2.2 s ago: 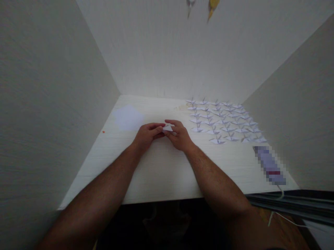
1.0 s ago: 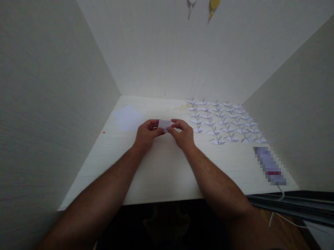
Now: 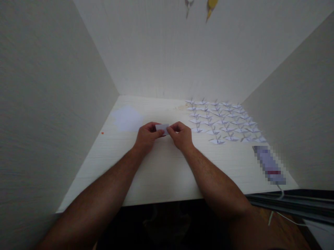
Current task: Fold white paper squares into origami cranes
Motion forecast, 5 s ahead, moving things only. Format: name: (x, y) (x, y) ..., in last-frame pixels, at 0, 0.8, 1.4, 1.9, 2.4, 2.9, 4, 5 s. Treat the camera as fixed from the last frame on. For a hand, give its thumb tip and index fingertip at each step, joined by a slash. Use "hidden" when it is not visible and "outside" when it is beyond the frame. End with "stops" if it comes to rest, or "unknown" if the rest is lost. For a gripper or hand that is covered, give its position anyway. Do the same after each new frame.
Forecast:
partly folded white paper: (162, 128) (162, 130) (163, 130) (163, 131) (164, 133) (164, 135) (168, 130) (168, 128)
left hand: (165, 131)/(162, 128) (167, 131)/(163, 129) (167, 130)/(163, 130) (167, 130)/(163, 131) (168, 131)/(163, 135) (163, 128)/(161, 130) (166, 131)/(163, 136) (172, 134)/(171, 135)

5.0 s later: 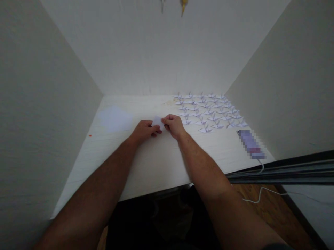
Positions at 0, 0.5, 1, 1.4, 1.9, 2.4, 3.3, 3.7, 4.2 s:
partly folded white paper: (158, 123) (157, 120) (158, 118) (160, 118) (157, 121) (155, 125) (155, 120) (154, 116) (154, 116)
left hand: (161, 127)/(161, 129) (163, 126)/(162, 128) (161, 123)/(162, 126) (153, 114)/(156, 120) (155, 117)/(155, 121) (152, 117)/(152, 121) (155, 119)/(155, 123) (153, 118)/(149, 120) (155, 120)/(152, 114)

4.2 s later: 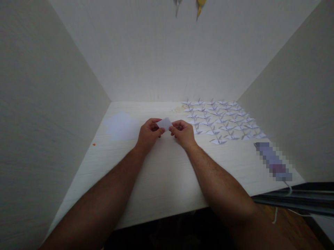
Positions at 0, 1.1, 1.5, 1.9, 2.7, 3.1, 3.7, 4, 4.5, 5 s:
partly folded white paper: (164, 124) (165, 125) (164, 126) (164, 127) (165, 130) (165, 132) (165, 132) (165, 132) (163, 133) (162, 133)
left hand: (165, 129)/(162, 122) (166, 130)/(162, 126) (166, 131)/(164, 126) (166, 129)/(164, 133) (168, 130)/(164, 134) (164, 128)/(162, 133) (161, 128)/(161, 133) (160, 129)/(160, 133) (159, 128)/(159, 132) (160, 127)/(159, 130)
right hand: (169, 127)/(171, 126) (169, 127)/(171, 127) (169, 127)/(173, 128) (168, 128)/(171, 128) (169, 128)/(171, 129) (168, 128)/(170, 129) (168, 129)/(167, 128) (167, 129)/(167, 128) (167, 133)/(166, 132) (168, 133)/(165, 132)

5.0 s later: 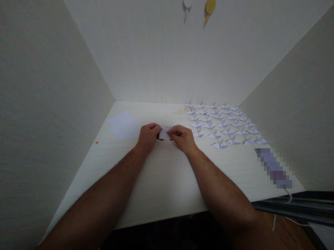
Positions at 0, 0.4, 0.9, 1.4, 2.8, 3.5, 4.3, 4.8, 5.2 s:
partly folded white paper: (164, 134) (164, 134) (165, 134) (166, 131) (167, 134) (169, 134) (167, 138) (167, 140) (166, 137)
left hand: (162, 128)/(162, 131) (162, 129)/(162, 132) (165, 129)/(163, 132) (167, 130)/(165, 130) (168, 130)/(165, 123) (169, 133)/(168, 124) (167, 129)/(164, 121) (169, 134)/(166, 126) (166, 131)/(164, 126)
right hand: (170, 134)/(167, 133) (170, 135)/(167, 133) (170, 134)/(167, 134) (170, 134)/(168, 134) (169, 131)/(173, 138) (170, 135)/(174, 140) stops

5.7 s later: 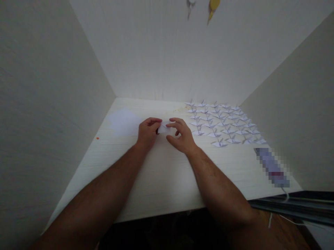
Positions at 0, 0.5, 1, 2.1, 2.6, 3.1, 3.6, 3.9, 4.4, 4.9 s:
partly folded white paper: (164, 128) (168, 126) (169, 125) (167, 127) (167, 128) (170, 133) (174, 130) (169, 124) (169, 126) (166, 126)
left hand: (162, 124)/(161, 121) (164, 128)/(165, 124) (165, 125)/(161, 117) (168, 127)/(166, 121) (169, 127)/(167, 121) (167, 127)/(168, 121) (170, 131)/(169, 119) (166, 128)/(164, 117) (168, 125)/(167, 125) (166, 128)/(164, 128)
right hand: (169, 136)/(167, 126) (173, 128)/(170, 128) (174, 128)/(175, 119) (172, 129)/(170, 122) (172, 129)/(171, 126) (174, 129)/(171, 129) (173, 129)/(174, 125) (168, 132)/(173, 126) (170, 130)/(168, 130) (171, 128)/(170, 128)

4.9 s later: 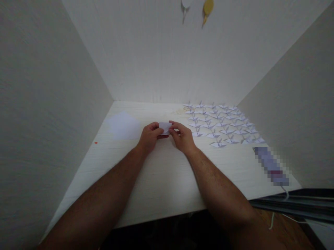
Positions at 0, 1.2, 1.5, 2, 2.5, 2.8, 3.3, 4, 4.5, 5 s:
right hand: (170, 131)/(168, 131) (170, 130)/(172, 132) (171, 130)/(172, 132) (170, 131)/(172, 133) (168, 131)/(170, 133) (169, 132)/(171, 134) (166, 131)/(170, 138) stops

